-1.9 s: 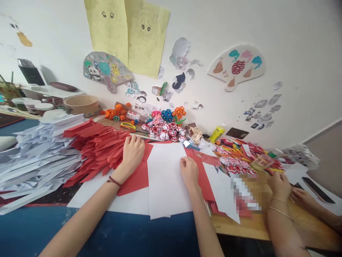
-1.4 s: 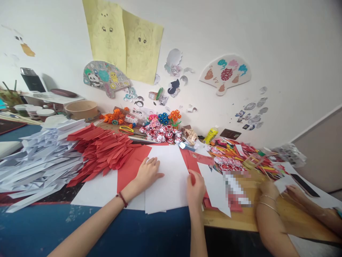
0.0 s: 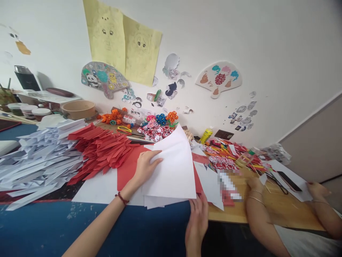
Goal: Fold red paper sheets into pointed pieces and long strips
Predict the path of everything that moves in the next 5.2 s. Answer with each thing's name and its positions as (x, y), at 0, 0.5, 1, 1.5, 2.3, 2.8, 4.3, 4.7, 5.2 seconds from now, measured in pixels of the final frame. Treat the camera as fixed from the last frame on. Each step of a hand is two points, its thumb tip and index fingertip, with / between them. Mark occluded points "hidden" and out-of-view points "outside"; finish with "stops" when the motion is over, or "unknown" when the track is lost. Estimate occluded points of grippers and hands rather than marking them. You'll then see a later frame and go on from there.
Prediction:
white paper sheet: (172, 166) (173, 153) (171, 143) (172, 145) (168, 145) (167, 149) (165, 155) (164, 171) (165, 173)
left hand: (162, 158)/(161, 152) (154, 147)/(152, 140) (145, 132)/(149, 132) (157, 139)/(156, 136) (161, 146)/(158, 138) (163, 149)/(162, 142) (148, 138)/(150, 141) (150, 143)/(151, 147) (150, 148)/(149, 144)
right hand: (197, 207)/(202, 194) (191, 167)/(196, 161) (189, 151)/(190, 147) (186, 149)/(187, 147) (182, 149)/(182, 144) (186, 151)/(186, 149) (201, 160)/(201, 159) (197, 158)/(197, 157) (189, 157)/(189, 154)

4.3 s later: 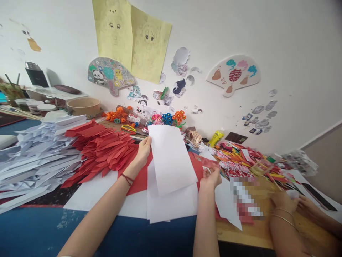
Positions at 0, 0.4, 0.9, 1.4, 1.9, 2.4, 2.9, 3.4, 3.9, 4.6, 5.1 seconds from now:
white paper sheet: (172, 158) (171, 176) (171, 179) (171, 176) (172, 178) (174, 182) (174, 182) (171, 183) (170, 182) (169, 180) (167, 176)
left hand: (153, 138)/(156, 141) (155, 144)/(156, 148) (155, 149)/(154, 145) (152, 148)/(153, 143) (173, 165)/(177, 161) (177, 176)/(180, 172) (177, 175)/(181, 171) (179, 168)/(178, 169) (180, 158)/(181, 151) (177, 151)/(178, 146) (178, 153)/(176, 147)
right hand: (213, 166)/(213, 165) (209, 163)/(208, 162) (199, 161)/(199, 159) (199, 162)/(197, 159) (192, 172)/(189, 164) (189, 189)/(182, 181) (185, 187)/(182, 177) (185, 187)/(182, 175) (185, 187)/(182, 175) (185, 188)/(180, 172) (180, 192)/(176, 178)

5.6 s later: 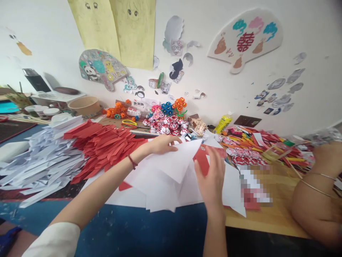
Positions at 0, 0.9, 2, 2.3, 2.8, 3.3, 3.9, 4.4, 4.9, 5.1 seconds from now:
white paper sheet: (165, 168) (171, 177) (170, 164) (178, 155) (171, 160) stops
red paper sheet: (126, 184) (126, 184) (126, 184) (126, 184) (126, 184) (126, 184) (131, 168) (131, 165) (129, 166) (134, 163)
left hand: (177, 150)/(181, 145) (182, 157)/(192, 154) (146, 154)/(149, 153) (138, 182)/(138, 172) (130, 182)/(136, 181) (126, 191)/(134, 187) (128, 167)/(133, 165) (124, 162)/(131, 156) (120, 157)/(128, 154) (120, 155)/(126, 154)
right hand: (198, 161)/(207, 148) (193, 176)/(189, 169) (193, 161)/(200, 150) (208, 155)/(210, 146) (159, 204)/(160, 180) (154, 201)/(153, 181) (125, 190)/(129, 181) (127, 189)/(130, 193) (146, 176)/(146, 183) (156, 172)/(158, 179)

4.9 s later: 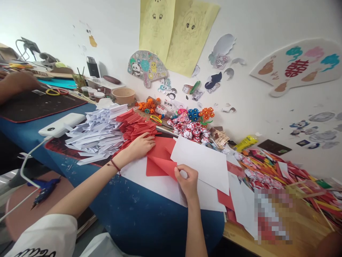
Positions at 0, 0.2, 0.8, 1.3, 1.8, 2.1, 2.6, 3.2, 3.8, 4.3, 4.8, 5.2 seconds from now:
red paper sheet: (163, 156) (169, 155) (187, 136) (262, 137) (196, 172) (193, 173) (193, 166) (194, 167) (197, 169) stops
left hand: (151, 147)/(157, 146) (152, 145)/(155, 146) (155, 146)/(157, 148) (160, 147)/(164, 149) (165, 141)/(168, 145) (171, 157)/(170, 148) (183, 160)/(190, 157) (189, 165)/(194, 166) (188, 166)/(197, 168) stops
right hand: (177, 169)/(176, 175) (188, 169)/(188, 174) (217, 130)/(209, 129) outside/(325, 131) (171, 174)/(169, 178) (171, 185)/(169, 182) (205, 180)/(203, 172) (204, 178)/(199, 169) (213, 185)/(203, 171) (209, 180)/(203, 172) stops

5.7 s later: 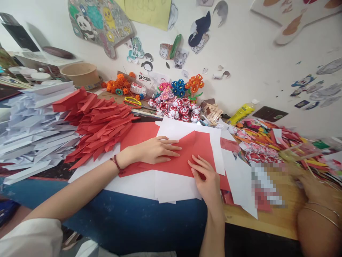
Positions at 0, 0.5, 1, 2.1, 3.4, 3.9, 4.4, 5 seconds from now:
left hand: (170, 160)/(182, 158) (151, 166)/(166, 157) (136, 167)/(154, 154) (189, 150)/(194, 144) (177, 152)/(180, 145) (140, 186)/(149, 170) (132, 179)/(137, 177) (172, 141)/(171, 142)
right hand: (195, 168)/(189, 161) (194, 169)/(188, 162) (194, 169)/(187, 163) (195, 168)/(188, 162) (195, 169)/(188, 162) (194, 170)/(188, 164) (194, 170)/(188, 164) (206, 169)/(202, 160)

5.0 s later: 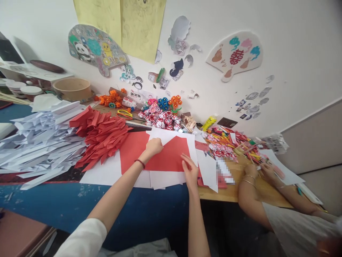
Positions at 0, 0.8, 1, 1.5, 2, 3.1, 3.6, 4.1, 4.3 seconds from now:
red paper sheet: (170, 155) (169, 161) (165, 162) (165, 157) (168, 151) (168, 147) stops
left hand: (161, 146)/(160, 146) (159, 146)/(163, 146) (156, 147)/(161, 147) (149, 175)/(155, 161) (151, 150)/(151, 145) (162, 163)/(168, 155) (162, 163)/(168, 154) (155, 157)/(159, 149) (152, 157)/(156, 150)
right hand: (184, 162)/(182, 156) (187, 163)/(188, 155) (183, 164)/(179, 160) (181, 166)/(179, 156) (181, 161)/(181, 164) (170, 165)/(169, 154) stops

